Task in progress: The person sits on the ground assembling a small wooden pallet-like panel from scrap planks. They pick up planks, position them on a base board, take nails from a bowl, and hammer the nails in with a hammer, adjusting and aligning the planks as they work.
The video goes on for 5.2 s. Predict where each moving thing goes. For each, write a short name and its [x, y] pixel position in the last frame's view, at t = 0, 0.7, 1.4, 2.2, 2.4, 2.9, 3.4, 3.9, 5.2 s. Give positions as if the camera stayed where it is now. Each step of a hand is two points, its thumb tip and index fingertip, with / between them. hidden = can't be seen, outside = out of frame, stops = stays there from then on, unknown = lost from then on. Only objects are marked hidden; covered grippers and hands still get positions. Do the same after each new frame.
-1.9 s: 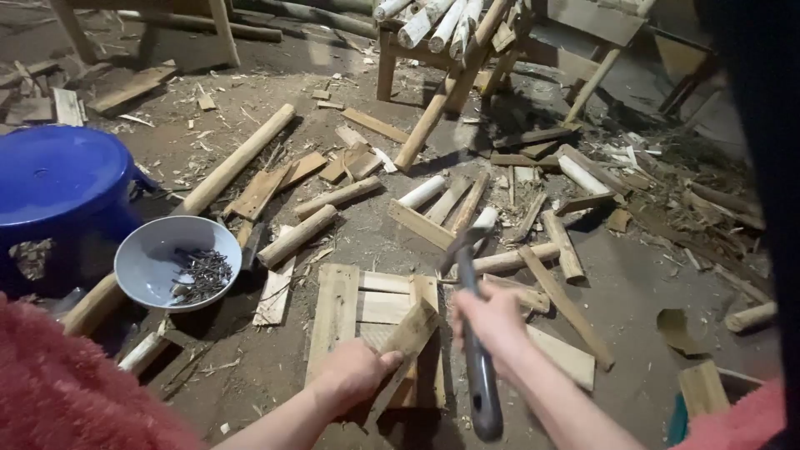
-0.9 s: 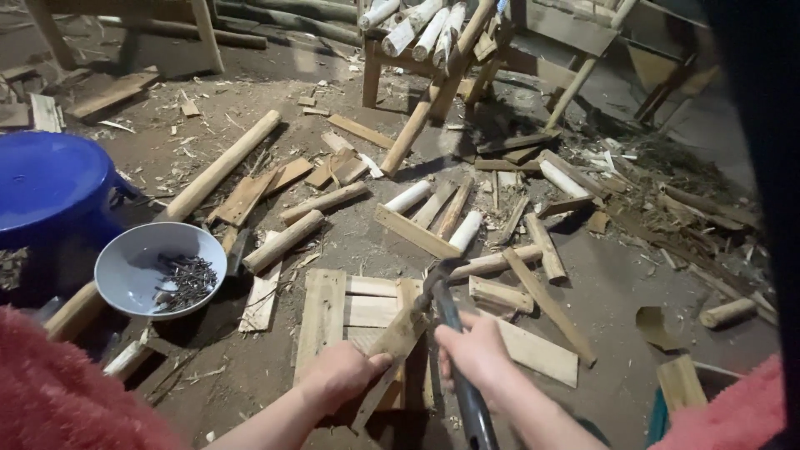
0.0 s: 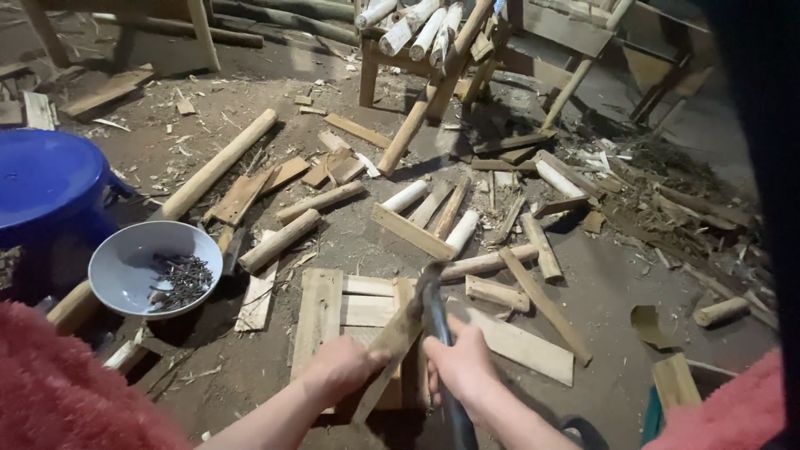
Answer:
claw hammer with dark handle: [444, 350] [460, 320] [447, 342] [467, 356] [466, 372] stops
short flat plank with nail holes: [386, 360] [388, 357] [387, 360] [436, 250] [449, 248] [458, 256] [445, 276] [434, 290] [427, 308]
small metal nail: hidden hidden hidden hidden hidden hidden [501, 197] [488, 202] [480, 214]
left hand: [387, 356]/[356, 383] [387, 353]/[360, 380] [386, 360]/[359, 386] [424, 268]/[409, 317] [444, 266]/[422, 315] [445, 264]/[419, 319] [439, 262]/[466, 305] [437, 250]/[468, 291] [434, 253]/[477, 248]
right hand: [436, 350]/[431, 317] [444, 306]/[463, 266] [440, 342]/[439, 302] [458, 351]/[465, 332] [477, 253]/[464, 249] [507, 191]/[507, 176] [499, 212]/[492, 210] [493, 209]/[489, 213] [486, 221]/[484, 236]

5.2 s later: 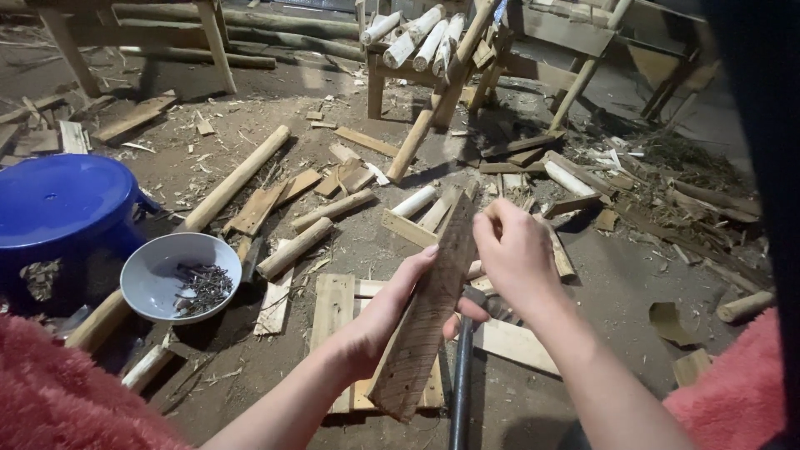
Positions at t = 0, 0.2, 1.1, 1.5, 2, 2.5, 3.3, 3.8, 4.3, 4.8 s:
short flat plank with nail holes: [425, 302] [428, 300] [415, 296] [354, 257] [354, 254] [368, 254] [361, 254] [382, 254] [384, 281] [405, 305]
small metal nail: [476, 212] [482, 206] [486, 199] [418, 229] [415, 230] [414, 239] hidden hidden hidden hidden
left hand: [428, 249]/[473, 245] [431, 248]/[481, 256] [409, 236]/[448, 254] [322, 220]/[371, 224] [324, 218]/[367, 215] [336, 219]/[383, 222] [336, 230]/[378, 214] [339, 222]/[397, 218] [370, 195]/[378, 210] [385, 198]/[394, 217]
right hand: [483, 219]/[481, 234] [489, 218]/[485, 247] [486, 208]/[481, 250] [424, 238]/[421, 232] [419, 242]/[419, 229] [423, 249]/[418, 240] [403, 259]/[418, 263] [398, 245]/[396, 271] [390, 297]/[395, 300] [396, 296]/[400, 287]

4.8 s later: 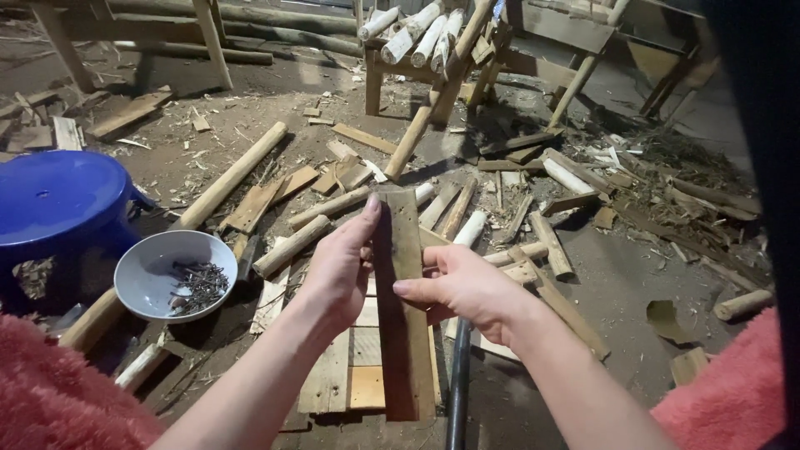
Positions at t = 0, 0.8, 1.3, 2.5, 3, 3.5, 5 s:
short flat plank with nail holes: [402, 302] [382, 313] [381, 336] [363, 336] [364, 343] stops
left hand: [383, 195]/[392, 215] [363, 203]/[366, 228] [291, 327]/[284, 342] [318, 363]/[294, 374] [317, 376]/[300, 377] [316, 375]/[290, 377] [277, 278]/[345, 297]
right hand: [394, 293]/[398, 284] [373, 295]/[375, 290] [389, 365]/[387, 364] [374, 360]/[381, 350] [374, 373]/[380, 347] [387, 366]/[382, 352] [384, 319]/[382, 297]

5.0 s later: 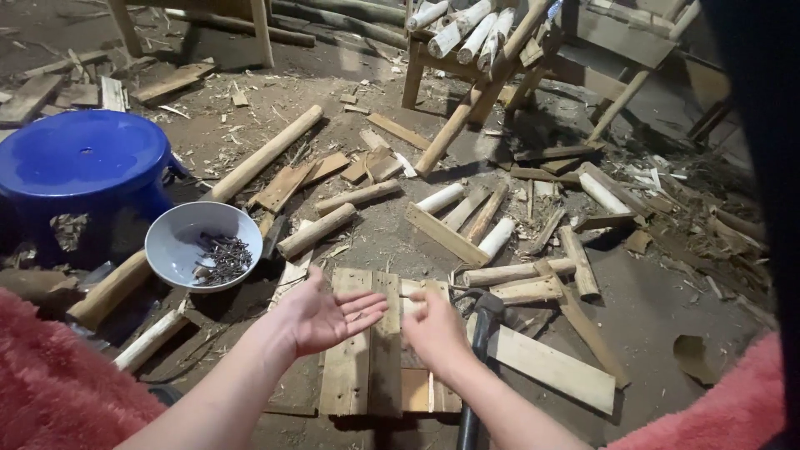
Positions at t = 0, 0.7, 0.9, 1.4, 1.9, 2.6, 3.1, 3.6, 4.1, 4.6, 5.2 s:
small metal nail: [406, 297] [396, 285] [391, 291] hidden hidden hidden [397, 292] [408, 286] [410, 318] [371, 335] [339, 322]
left hand: [308, 264]/[374, 292] [303, 254]/[389, 271] [307, 248]/[395, 266] [312, 243]/[401, 269] [375, 270]/[402, 261] [360, 256]/[407, 266] [362, 262]/[406, 282] [402, 288]/[405, 294] [411, 334]/[404, 325] [367, 341]/[365, 344] [335, 328]/[338, 329]
right hand: [414, 321]/[412, 298] [402, 300]/[398, 288] [388, 300]/[393, 292] [390, 308]/[398, 304] [427, 277]/[421, 263] [400, 297]/[397, 280] [405, 296]/[403, 288] [415, 288]/[413, 284] [420, 318]/[419, 313] [479, 365]/[491, 366] [475, 360]/[474, 363]

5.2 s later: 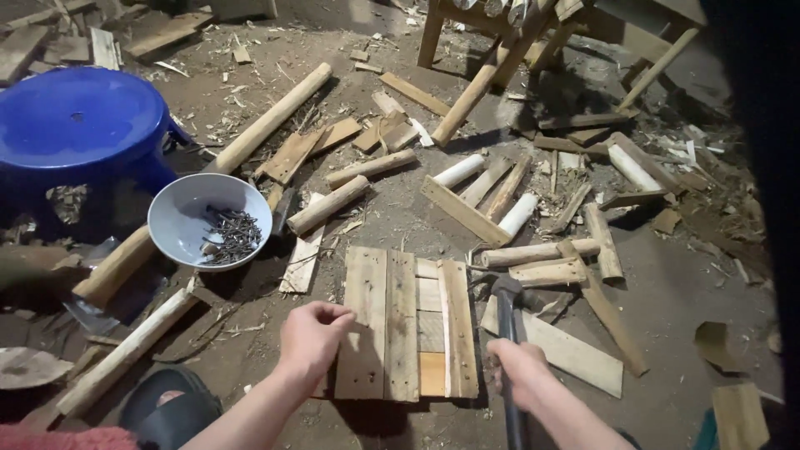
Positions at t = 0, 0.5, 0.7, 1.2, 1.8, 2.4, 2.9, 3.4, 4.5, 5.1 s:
claw hammer with dark handle: [509, 354] [539, 350] [549, 358] stops
short flat plank with nail holes: [401, 324] [401, 324] [401, 324] [401, 324] [401, 324] [397, 319] [399, 305] stops
small pallet-like wooden panel: [408, 325] [408, 325] [403, 329] [405, 327] [406, 327] [405, 321] [406, 307] [406, 305] stops
left hand: [348, 321]/[351, 321] [338, 342]/[337, 344] [335, 350]/[330, 359] [344, 352]/[336, 360] [346, 345]/[344, 357] [343, 340]/[343, 344] [344, 324]/[342, 330] [345, 321]/[343, 327] [335, 326]/[338, 331] [389, 337]/[389, 333]
right hand: [494, 354]/[493, 356] [529, 357]/[568, 341] [493, 377]/[506, 377] [464, 383]/[473, 400] [462, 389]/[477, 385] [467, 376]/[479, 367] [466, 362]/[475, 361] [465, 361]/[475, 358] [441, 363]/[437, 369] [423, 371]/[412, 378]

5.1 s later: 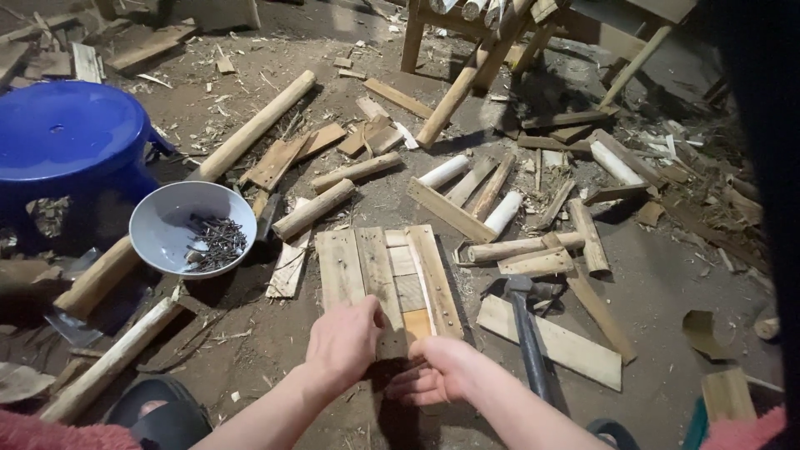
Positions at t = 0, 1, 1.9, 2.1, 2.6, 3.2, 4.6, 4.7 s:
claw hammer with dark handle: [529, 344] [529, 344] [529, 344] [529, 344] [529, 344] [532, 351] [460, 353] [458, 356]
left hand: [371, 329]/[372, 326] [380, 332]/[377, 328] [378, 326]/[374, 327] [386, 339]/[384, 340] [392, 345]/[384, 347] stops
right hand: [408, 363]/[397, 370] [406, 365]/[394, 367] [407, 360]/[399, 376] [408, 364]/[401, 380] [482, 344]/[471, 353] [513, 347]/[516, 358] [439, 363]/[450, 378] [438, 362]/[449, 377]

